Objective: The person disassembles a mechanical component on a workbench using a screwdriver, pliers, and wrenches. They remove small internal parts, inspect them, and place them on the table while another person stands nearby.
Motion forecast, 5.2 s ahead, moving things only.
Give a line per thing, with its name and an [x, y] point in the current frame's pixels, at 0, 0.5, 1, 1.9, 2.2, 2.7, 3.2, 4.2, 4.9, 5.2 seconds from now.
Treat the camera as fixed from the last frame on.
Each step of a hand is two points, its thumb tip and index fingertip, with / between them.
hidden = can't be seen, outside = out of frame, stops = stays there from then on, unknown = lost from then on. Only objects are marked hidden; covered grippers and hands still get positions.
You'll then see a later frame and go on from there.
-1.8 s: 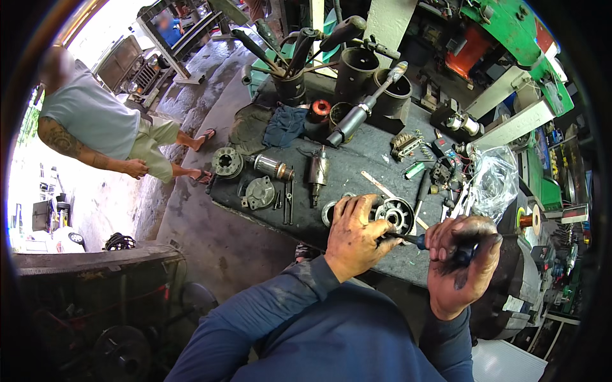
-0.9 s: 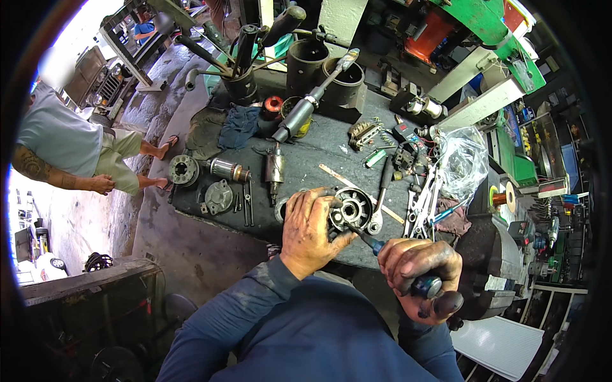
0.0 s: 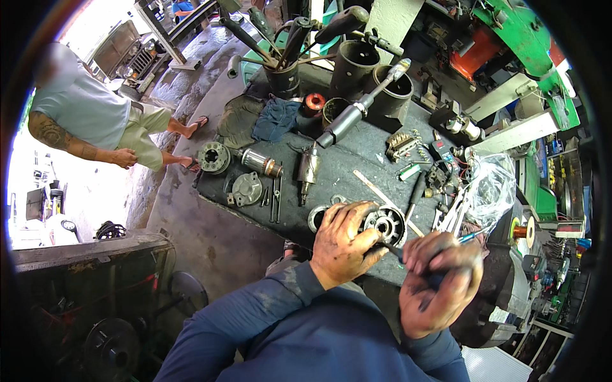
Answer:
round metal starter motor housing: [384, 227] [383, 225] [379, 223] [379, 240] [388, 237] [393, 235] [388, 234] [385, 231] [390, 234] [392, 241]
large dark blue-handled screwdriver: [413, 262] [413, 262] [391, 248] [435, 267] [420, 267] [413, 249] [425, 258] [422, 249] [425, 252] [427, 247]
left hand: [382, 252]/[374, 236] [382, 262]/[380, 248] [383, 262]/[378, 248] [381, 250]/[382, 214] [387, 254]/[394, 232] [385, 245]/[382, 224] [388, 252]/[389, 232] [389, 250]/[394, 232] [383, 249]/[387, 233] [381, 246]/[384, 224]
right hand: [460, 281]/[432, 261] [477, 294]/[448, 280] [412, 344]/[409, 309] [448, 316]/[418, 276] [432, 291]/[416, 240] [399, 267]/[430, 223] [400, 255]/[438, 200] [393, 253]/[421, 206] [395, 247]/[424, 203] [404, 250]/[434, 206]

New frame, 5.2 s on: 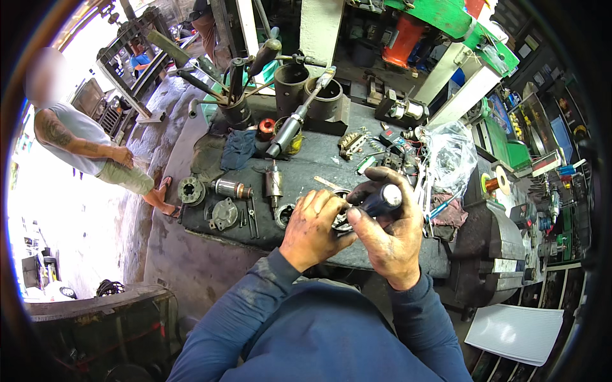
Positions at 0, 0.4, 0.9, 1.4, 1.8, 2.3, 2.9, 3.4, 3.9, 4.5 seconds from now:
round metal starter motor housing: [341, 210] [346, 209] [359, 210] [349, 208] [355, 231] stops
large dark blue-handled screwdriver: [373, 205] [398, 212] [429, 214] [390, 197] [373, 184] [359, 188] [352, 187] [353, 178] [377, 188] [357, 188]
left hand: [349, 229]/[344, 208] [331, 229]/[335, 219] [328, 224]/[336, 196] [320, 242]/[318, 194] [294, 244]/[290, 188] [302, 222]/[283, 184] [310, 176]/[305, 186] [309, 180]/[307, 183] [316, 200]/[311, 182] [335, 212]/[336, 192]
right hand: [352, 213]/[368, 171] [424, 212]/[407, 180] [481, 218]/[461, 185] [442, 201]/[382, 169] [412, 178]/[359, 161] [375, 180]/[333, 192] [360, 165]/[344, 177] [365, 166]/[346, 176] [381, 151]/[345, 182] [354, 204]/[353, 169]

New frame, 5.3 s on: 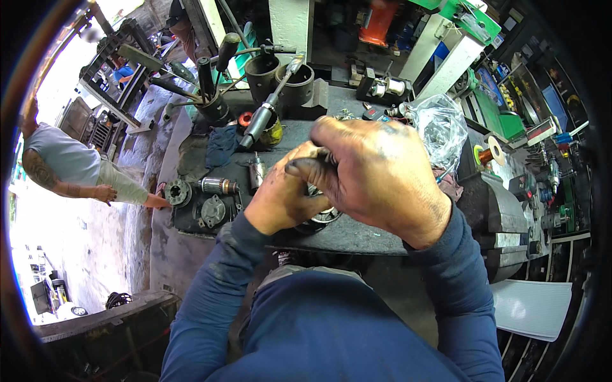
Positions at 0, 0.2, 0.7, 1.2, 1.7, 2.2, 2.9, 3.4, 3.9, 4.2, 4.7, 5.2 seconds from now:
round metal starter motor housing: [321, 216] [321, 216] [321, 216] [321, 216] [321, 216] [321, 216] [321, 216] [321, 216] [321, 216] [329, 184] [346, 190] [356, 191]
large dark blue-handled screwdriver: [322, 162] [319, 162] [322, 162] [321, 153] [330, 152] [427, 164] [404, 205] stops
left hand: [325, 190]/[327, 162] [318, 194]/[321, 163] [326, 185]/[328, 159] [318, 196]/[322, 165] [313, 199]/[308, 184] [315, 196]/[308, 184] [237, 204]/[233, 201] [250, 197]/[244, 187] [293, 231]/[292, 167] [305, 232]/[292, 178] [303, 228]/[269, 193] [308, 228]/[271, 198]
right hand: [318, 177]/[317, 133] [302, 181]/[305, 126] [309, 178]/[312, 126] [311, 171]/[312, 113] [353, 129]/[322, 122] [468, 142]/[432, 143] [431, 200]/[426, 198] [419, 205]/[428, 199] [366, 210]/[369, 197] [393, 216]/[397, 209] [420, 213]/[423, 210] [422, 178]/[426, 176]

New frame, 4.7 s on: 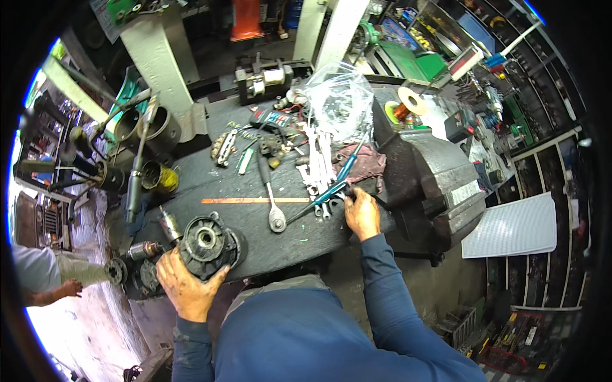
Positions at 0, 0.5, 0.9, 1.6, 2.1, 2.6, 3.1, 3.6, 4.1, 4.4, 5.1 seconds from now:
round metal starter motor housing: [208, 245] [211, 244] [211, 244] [213, 238] [216, 237] [217, 236] [220, 235] [215, 234] [215, 235] [214, 235] [225, 217]
large dark blue-handled screwdriver: [319, 200] [319, 200] [309, 207] [240, 257] [221, 261] [223, 261] [208, 255] [195, 257] [223, 262] [223, 258] [201, 256]
left hand: [223, 267]/[177, 248] [227, 265]/[180, 253] [230, 264]/[181, 252] [232, 264]/[191, 234] [237, 258]/[195, 232] [236, 258]/[194, 231] [239, 257]/[197, 230] [236, 257]/[199, 229] [233, 258]/[200, 235] [229, 253]/[194, 235] [244, 247]/[212, 224]
right hand: [347, 198]/[350, 193] [338, 159]/[343, 155] [321, 208]/[316, 192] [275, 268]/[258, 246] [274, 268]/[254, 246] [269, 268]/[253, 248] [258, 260]/[245, 242] [251, 262]/[237, 244] [268, 272]/[248, 250] [267, 269]/[248, 248] [250, 237]/[244, 231]

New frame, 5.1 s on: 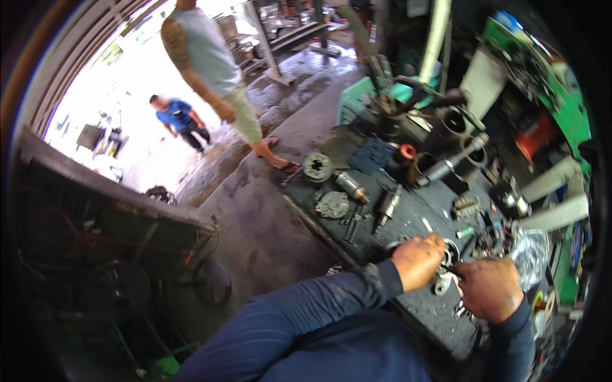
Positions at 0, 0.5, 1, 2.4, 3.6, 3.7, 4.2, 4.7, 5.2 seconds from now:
large dark blue-handled screwdriver: [456, 272] [454, 274] [461, 295] [438, 283] [435, 275] [434, 276] [438, 281] stops
left hand: [431, 281]/[434, 247] [435, 270]/[440, 245] [436, 278]/[441, 247] [423, 279]/[429, 226] [424, 280]/[429, 246] stops
right hand: [465, 288]/[465, 281] [459, 291]/[458, 272] [459, 305]/[465, 293] [444, 301]/[447, 290] [439, 304]/[445, 278] [438, 305]/[444, 281] [444, 301]/[446, 287] stops

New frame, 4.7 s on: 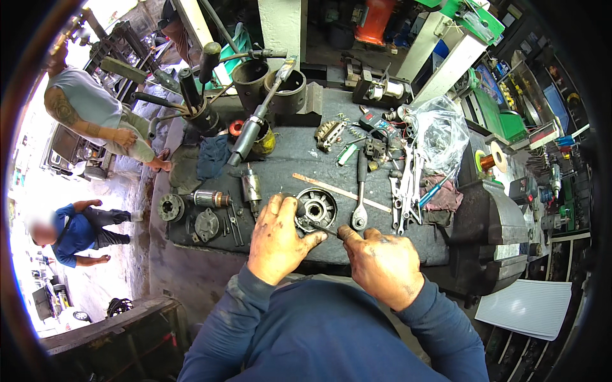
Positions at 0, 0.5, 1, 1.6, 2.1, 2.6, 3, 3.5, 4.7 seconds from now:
round metal starter motor housing: [315, 210] [313, 210] [313, 210] [312, 211] [314, 211] [317, 210] [310, 213] [298, 219] hidden
large dark blue-handled screwdriver: [333, 232] [334, 232] [344, 231] [329, 228] [312, 213] [323, 225] [354, 231] [371, 215] [364, 236]
left hand: [320, 237]/[294, 206] [319, 238]/[296, 207] [320, 237]/[299, 208] [320, 237]/[288, 195] [324, 236]/[291, 195] [323, 235]/[297, 195] [320, 238]/[292, 194] [279, 246]/[291, 189] unknown
right hand: [353, 249]/[346, 233] [354, 247]/[348, 232] [362, 246]/[357, 232] [352, 246]/[346, 232] [342, 217]/[342, 210] [345, 247]/[338, 226] [362, 244]/[368, 226] [365, 232]/[376, 218] [335, 193]/[338, 186]

